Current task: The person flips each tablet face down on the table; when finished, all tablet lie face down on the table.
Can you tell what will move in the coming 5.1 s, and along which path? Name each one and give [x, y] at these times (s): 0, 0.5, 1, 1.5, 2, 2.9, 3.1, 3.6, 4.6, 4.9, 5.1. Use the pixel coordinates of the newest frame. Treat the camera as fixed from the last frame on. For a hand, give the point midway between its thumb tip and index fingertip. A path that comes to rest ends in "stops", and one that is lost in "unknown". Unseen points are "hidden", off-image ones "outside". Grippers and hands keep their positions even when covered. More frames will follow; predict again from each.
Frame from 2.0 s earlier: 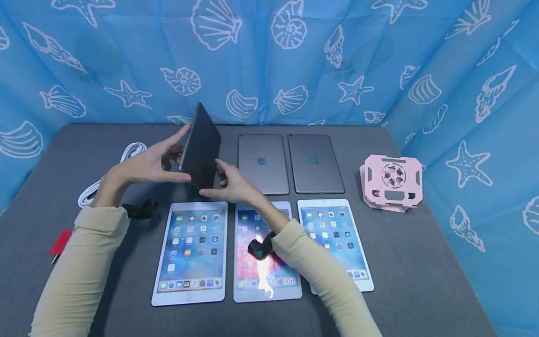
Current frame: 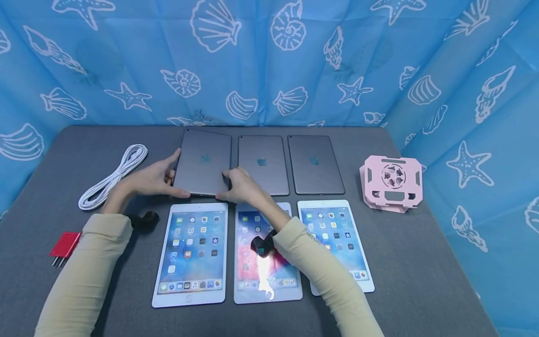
left hand: [189, 170] [191, 174] [192, 176] [193, 177] [206, 180] [257, 194] [268, 196] [287, 200] [313, 218] stops
right hand: [225, 183] [225, 183] [226, 183] [225, 184] [239, 191] [305, 200] [315, 201] [333, 205] [346, 213] stops

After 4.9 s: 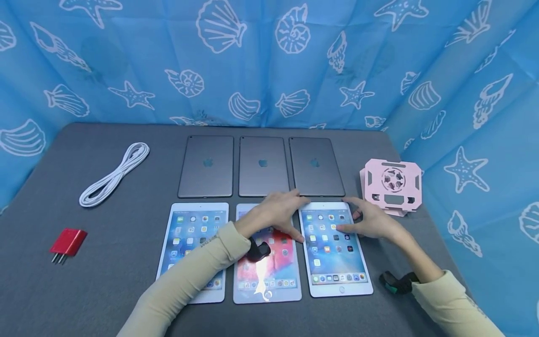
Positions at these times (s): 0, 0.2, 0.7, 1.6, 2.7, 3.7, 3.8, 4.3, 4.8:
gold tablet with blue wallpaper: [334, 247] [334, 247] [336, 246] [340, 243] [339, 242] [334, 239] [333, 239] [327, 239] [323, 238]
left hand: [315, 220] [316, 220] [316, 221] [320, 218] [328, 217] [336, 196] [335, 196] [332, 195] [328, 196]
right hand: [346, 214] [346, 214] [348, 213] [355, 202] [345, 195] [338, 190] [337, 190] [333, 196] [327, 207]

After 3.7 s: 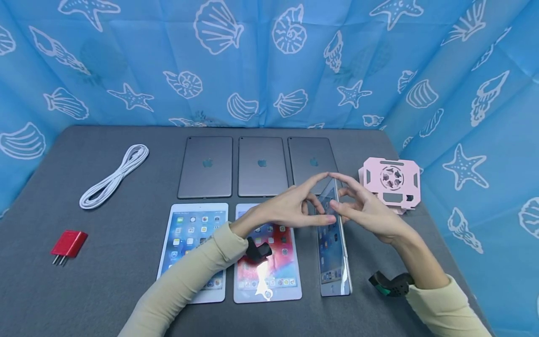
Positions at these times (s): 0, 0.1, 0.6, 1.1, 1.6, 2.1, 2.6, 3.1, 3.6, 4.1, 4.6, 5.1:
gold tablet with blue wallpaper: [333, 238] [331, 238] [326, 237] [322, 237] [317, 237] [314, 238] [317, 238] [327, 241] [333, 243] stops
left hand: [334, 194] [333, 194] [330, 193] [326, 195] [321, 196] [315, 198] [313, 199] [314, 206] [316, 211] [314, 215] stops
right hand: [337, 189] [336, 188] [332, 194] [326, 206] [323, 207] [323, 208] [325, 208] [332, 209] [337, 209] [338, 210] stops

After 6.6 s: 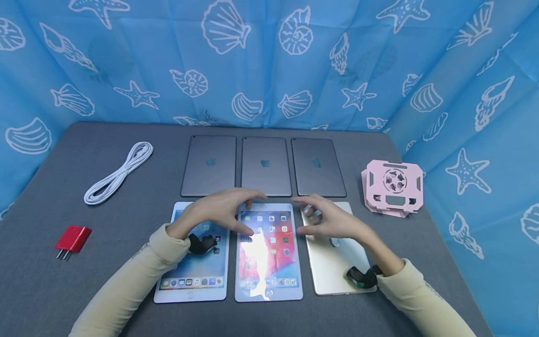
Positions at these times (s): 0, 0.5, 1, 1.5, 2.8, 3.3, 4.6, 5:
gold tablet with red wallpaper: [268, 250] [268, 250] [268, 250] [267, 250] [265, 248] [265, 245] [277, 243] [282, 242]
left hand: [266, 216] [255, 217] [253, 221] [254, 222] [253, 223] [254, 223] [270, 221] [278, 221]
right hand: [300, 216] [296, 219] [297, 219] [296, 220] [296, 212] [292, 206] [298, 198] [297, 196]

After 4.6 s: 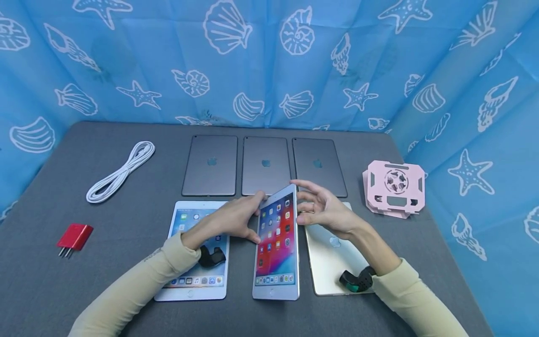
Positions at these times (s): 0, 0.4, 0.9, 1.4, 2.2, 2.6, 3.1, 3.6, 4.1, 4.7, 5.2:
gold tablet with red wallpaper: [277, 242] [282, 242] [286, 242] [287, 241] [281, 240] [275, 239] [267, 241] [264, 244] [268, 247] stops
left hand: [271, 221] [279, 221] [285, 222] [287, 220] [290, 192] [285, 195] [271, 198] [259, 203] [256, 212] [255, 218] [256, 218]
right hand: [299, 198] [298, 196] [296, 195] [293, 196] [290, 196] [285, 206] [282, 215] [281, 216] [286, 218] stops

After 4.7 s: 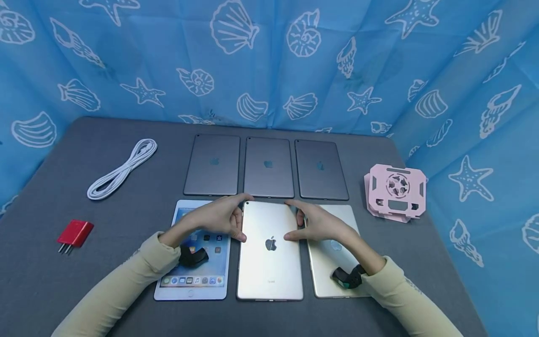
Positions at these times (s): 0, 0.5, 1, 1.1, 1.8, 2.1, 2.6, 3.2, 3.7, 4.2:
left hand: [257, 218] [258, 218] [261, 219] [262, 219] [241, 213] [221, 208] [196, 207] [189, 217] [189, 220] [190, 221]
right hand: [290, 219] [290, 219] [289, 219] [287, 218] [264, 214] [251, 213] [239, 211] [235, 214] stops

